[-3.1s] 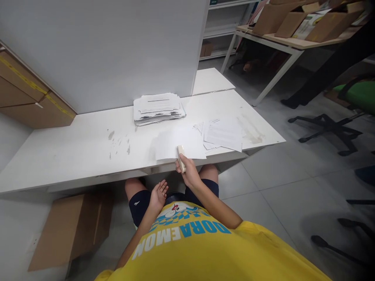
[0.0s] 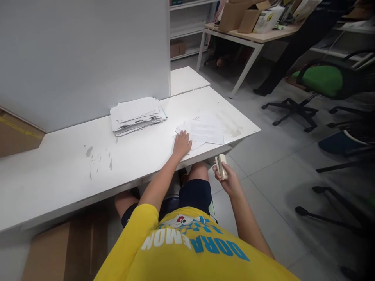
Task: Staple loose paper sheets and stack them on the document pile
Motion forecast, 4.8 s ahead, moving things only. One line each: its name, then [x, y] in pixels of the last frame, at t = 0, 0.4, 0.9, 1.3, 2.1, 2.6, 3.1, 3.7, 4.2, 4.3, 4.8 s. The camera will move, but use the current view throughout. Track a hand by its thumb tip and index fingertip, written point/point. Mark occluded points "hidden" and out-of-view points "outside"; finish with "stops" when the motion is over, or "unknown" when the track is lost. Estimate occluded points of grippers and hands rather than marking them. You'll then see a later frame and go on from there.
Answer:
cream stapler: [222, 166] [210, 166] [173, 167] [141, 160] [134, 160] [136, 159] [134, 159] [128, 156] [123, 153] [123, 152] [129, 160]
white sheets with dense print: [207, 130] [196, 138] [160, 151] [154, 151] [162, 164] [158, 160] [153, 156] [150, 157] [150, 157] [149, 155] [154, 165]
left hand: [190, 140]/[190, 134] [187, 146]/[187, 147] [165, 170]/[162, 158] [140, 163]/[142, 159] [128, 164]/[136, 157] [138, 163]/[140, 154] [135, 163]/[138, 158] [132, 162]/[133, 151] [135, 163]/[133, 153] [134, 162]/[133, 153] [131, 161]/[126, 151]
right hand: [221, 162]/[215, 162] [209, 160]/[204, 162] [176, 160]/[168, 160] [155, 165]/[151, 154] [173, 173]/[160, 167] [161, 173]/[153, 163] [154, 173]/[147, 159] [152, 174]/[144, 157] [152, 174]/[143, 157] [151, 174]/[143, 157] [156, 176]/[148, 167]

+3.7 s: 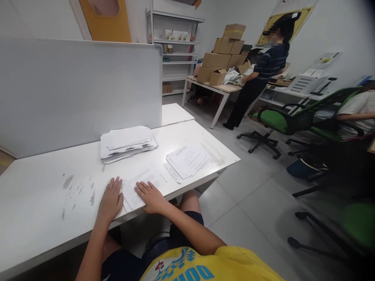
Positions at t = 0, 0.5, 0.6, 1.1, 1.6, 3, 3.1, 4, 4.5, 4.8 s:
white sheets with dense print: [142, 187] [142, 188] [141, 186] [146, 197] hidden [129, 138] stops
white sheets with printed heading: [188, 160] [188, 160] [188, 160] [188, 160] [188, 160] [190, 158] [187, 159] [137, 192] [141, 198] [143, 198]
left hand: [121, 193]/[123, 181] [124, 194]/[123, 182] [123, 194]/[123, 183] [120, 193]/[115, 181] [121, 192]/[115, 181] [117, 188]/[106, 179] [117, 188]/[106, 179] [121, 193]/[116, 181] stops
right hand: [143, 208]/[135, 188] [142, 209]/[134, 188] [142, 209]/[134, 188] [147, 211]/[139, 200] unknown

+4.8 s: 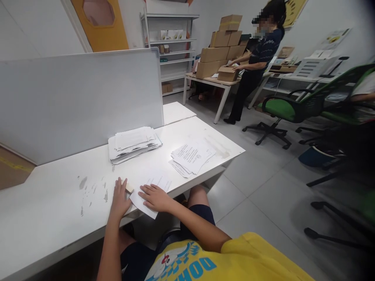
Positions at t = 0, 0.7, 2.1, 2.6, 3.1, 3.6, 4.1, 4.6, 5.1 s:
white sheets with printed heading: [152, 193] [152, 193] [150, 193] [149, 191] [148, 187] stops
right hand: [143, 203]/[138, 193] [140, 202]/[135, 192] [134, 203]/[133, 186] [132, 200]/[131, 185] [130, 197]/[130, 183] stops

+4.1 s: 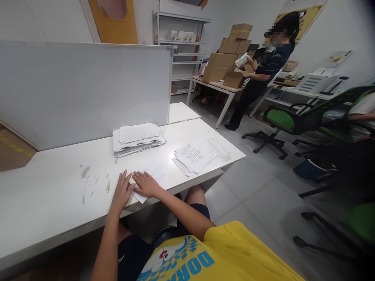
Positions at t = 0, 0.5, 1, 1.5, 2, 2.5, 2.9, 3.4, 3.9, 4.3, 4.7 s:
cream stapler: [131, 183] [131, 182] [131, 182] [132, 182] [135, 179] [137, 176] [130, 181] stops
white sheets with printed heading: [149, 181] [150, 181] [149, 182] [148, 183] [148, 182] [147, 184] [166, 189] [180, 141] [140, 138] [140, 135] [140, 135]
left hand: [132, 183]/[132, 174] [133, 183]/[132, 174] [133, 183]/[132, 174] [131, 174]/[128, 165] [142, 168]/[139, 163] [131, 164]/[134, 164] [122, 180]/[118, 174] [120, 178]/[123, 176] [125, 180]/[129, 179] [122, 175]/[127, 174] [123, 175]/[126, 172]
right hand: [131, 188]/[131, 176] [132, 189]/[131, 176] [132, 188]/[131, 176] [131, 190]/[131, 177] [132, 192]/[127, 179] [133, 191]/[129, 180] [149, 205]/[149, 182] [184, 147]/[180, 148] [127, 137]/[134, 137] [145, 143]/[142, 136] [195, 172]/[199, 162]

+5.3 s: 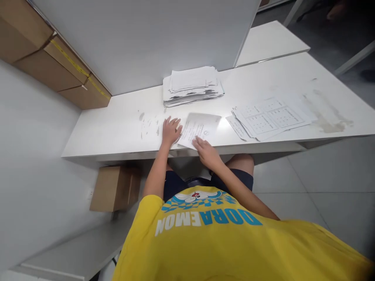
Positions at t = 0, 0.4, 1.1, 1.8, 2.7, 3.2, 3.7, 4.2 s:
white sheets with text and stamp: [199, 130] [197, 133] [190, 127] [187, 128] [185, 128] [188, 128] stops
left hand: [182, 126]/[182, 122] [182, 126]/[180, 128] [176, 127]/[176, 127] [175, 125]/[174, 127] [174, 125]/[173, 127] [175, 125]/[176, 123] [178, 126]/[181, 122] [178, 127]/[181, 124]
right hand: [202, 151]/[194, 140] [191, 153]/[187, 144] [183, 149]/[179, 137] [174, 151]/[174, 133] [171, 146]/[169, 133] [171, 144]/[171, 135] stops

